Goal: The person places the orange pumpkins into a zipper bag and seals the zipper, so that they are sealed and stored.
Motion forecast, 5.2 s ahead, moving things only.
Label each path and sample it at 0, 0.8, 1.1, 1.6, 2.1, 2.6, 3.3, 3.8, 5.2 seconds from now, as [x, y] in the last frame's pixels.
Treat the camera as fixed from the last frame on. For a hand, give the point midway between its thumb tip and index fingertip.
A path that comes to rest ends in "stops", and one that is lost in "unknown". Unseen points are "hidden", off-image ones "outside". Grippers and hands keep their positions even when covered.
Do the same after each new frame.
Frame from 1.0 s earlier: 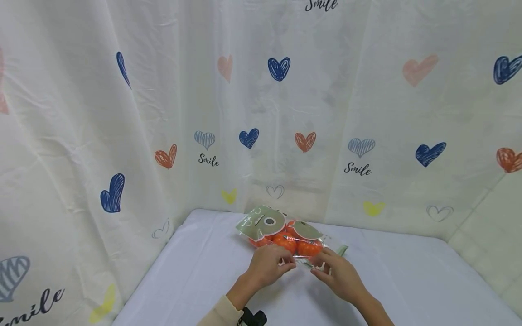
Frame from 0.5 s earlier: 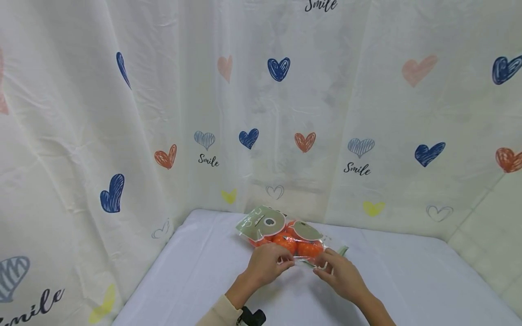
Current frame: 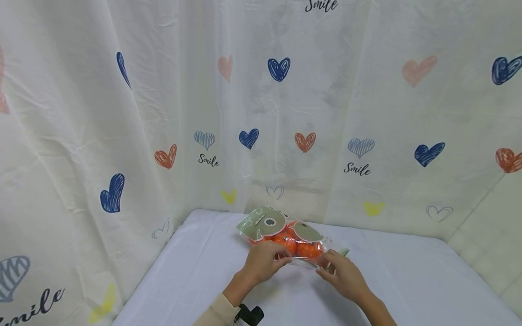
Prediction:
left hand: [298, 261] [294, 255] [292, 254] [288, 251] [286, 249] [284, 247] [282, 245] [279, 243] [276, 240]
right hand: [325, 271] [330, 271] [330, 271] [334, 271] [336, 271] [338, 271] [342, 271] [344, 271] [350, 271]

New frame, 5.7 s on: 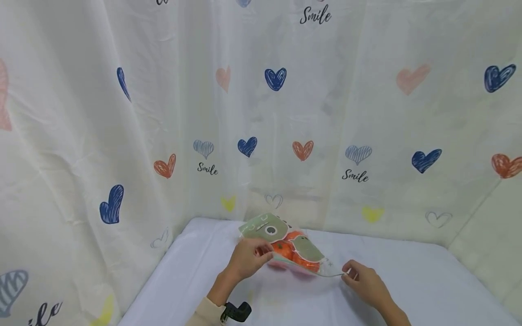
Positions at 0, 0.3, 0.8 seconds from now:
left hand: [280, 255] [290, 268] [305, 295]

